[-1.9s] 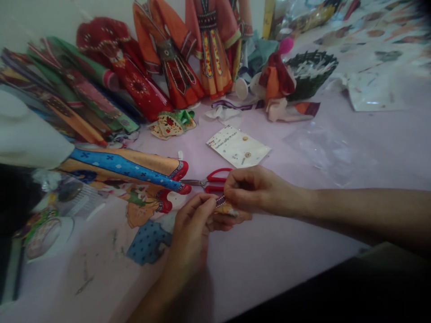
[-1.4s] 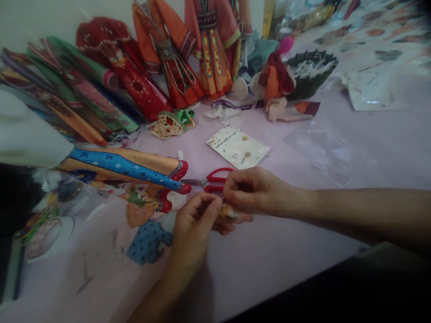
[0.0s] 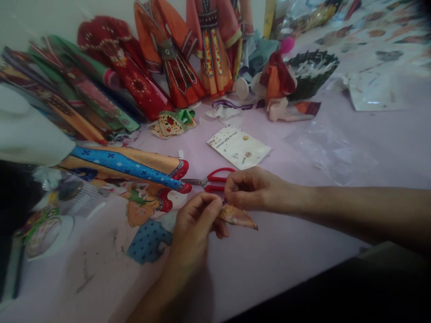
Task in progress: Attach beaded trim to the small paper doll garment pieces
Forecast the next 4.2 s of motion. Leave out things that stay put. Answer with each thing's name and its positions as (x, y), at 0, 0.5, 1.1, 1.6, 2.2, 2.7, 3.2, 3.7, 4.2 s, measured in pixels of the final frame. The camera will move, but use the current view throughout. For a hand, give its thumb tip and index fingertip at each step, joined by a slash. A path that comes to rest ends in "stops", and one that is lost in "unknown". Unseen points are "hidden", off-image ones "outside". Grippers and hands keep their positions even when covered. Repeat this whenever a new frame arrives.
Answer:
small orange doll garment piece with beaded trim: (235, 215) (236, 215) (235, 217) (233, 223) (232, 222) (231, 223) (230, 223) (229, 224) (228, 221)
left hand: (226, 200)/(222, 206) (226, 201)/(222, 206) (224, 200)/(223, 209) (226, 204)/(223, 207) (220, 207)/(222, 209) (218, 208)/(224, 213) (217, 206)/(222, 214) (219, 205)/(222, 217) (211, 207)/(218, 214)

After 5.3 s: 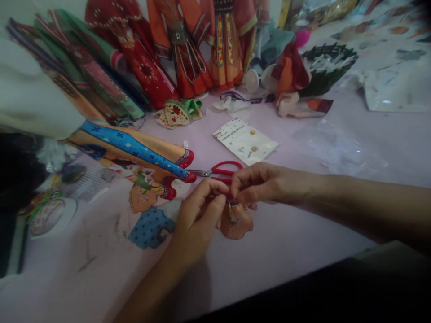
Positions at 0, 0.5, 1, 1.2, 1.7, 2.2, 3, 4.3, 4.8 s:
small orange doll garment piece with beaded trim: (236, 220) (237, 221) (238, 221) (238, 221) (238, 222) (238, 222) (239, 223) (242, 212) (244, 211)
left hand: (225, 196)/(229, 196) (229, 203)/(233, 206) (231, 202)/(231, 207) (231, 202)/(231, 208) (232, 200)/(230, 208) (232, 202)/(230, 208) (232, 200)/(230, 210) (230, 201)/(223, 210) (223, 199)/(225, 206)

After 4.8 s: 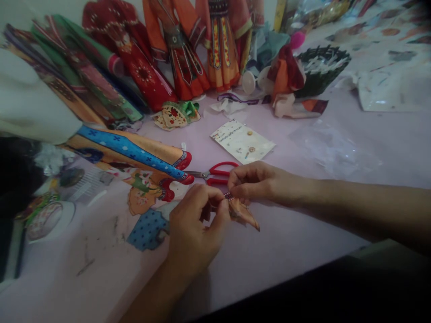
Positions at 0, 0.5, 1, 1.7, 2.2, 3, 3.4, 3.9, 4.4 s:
small orange doll garment piece with beaded trim: (241, 212) (241, 220) (239, 218) stops
left hand: (220, 200)/(222, 207) (223, 205)/(228, 211) (222, 205)/(228, 210) (222, 202)/(226, 209) (220, 201)/(223, 210) (222, 197)/(225, 201) (227, 205)/(229, 208) (229, 203)/(228, 210) (227, 198)/(226, 208)
right hand: (230, 198)/(236, 197) (233, 207)/(236, 209) (233, 207)/(237, 208) (228, 202)/(235, 203) (229, 201)/(234, 203) (233, 206)/(236, 205) stops

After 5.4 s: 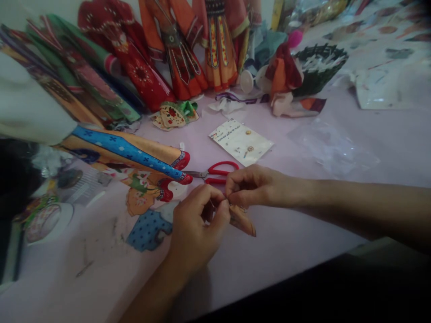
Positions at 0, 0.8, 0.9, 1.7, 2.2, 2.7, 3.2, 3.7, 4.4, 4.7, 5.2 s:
small orange doll garment piece with beaded trim: (241, 218) (240, 217) (239, 216) (239, 217) (239, 218) (239, 217) (239, 218) (238, 218) (238, 220) (237, 218) (232, 219)

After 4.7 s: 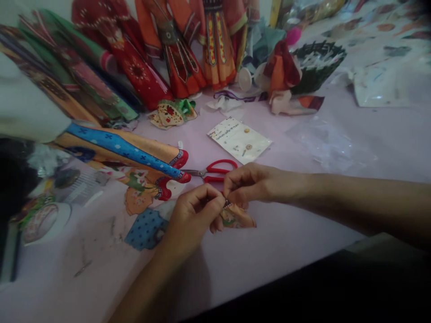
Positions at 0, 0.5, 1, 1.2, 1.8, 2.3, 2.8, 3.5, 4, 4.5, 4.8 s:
small orange doll garment piece with beaded trim: (235, 216) (230, 217) (227, 216) (224, 215) (226, 218) stops
left hand: (226, 198)/(223, 208) (223, 196)/(219, 205) (221, 195)/(217, 201) (220, 195)/(215, 201) (222, 195)/(220, 201) (224, 196)/(220, 200) (227, 197)/(223, 200) stops
right hand: (229, 204)/(231, 204) (227, 201)/(228, 200) (228, 191)/(224, 193) (230, 195)/(222, 190) (228, 190)/(224, 184) (228, 187)/(224, 184) (226, 191)/(224, 190) (226, 192)/(222, 195) (226, 196)/(221, 190) (227, 195)/(223, 190) (226, 194)/(225, 190)

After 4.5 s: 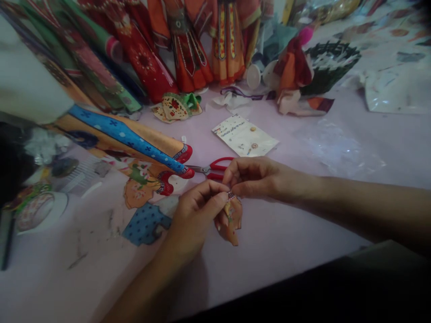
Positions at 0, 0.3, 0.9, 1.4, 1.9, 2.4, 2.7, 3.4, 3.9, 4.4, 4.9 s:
right hand: (232, 193)/(228, 187) (232, 192)/(230, 187) (231, 184)/(234, 184) (230, 194)/(236, 192) (231, 193)/(236, 192) (232, 193)/(236, 192) (232, 195)/(237, 194) (238, 200)/(240, 198) (236, 198)/(237, 196) (238, 200)/(239, 199) (234, 197)/(239, 197)

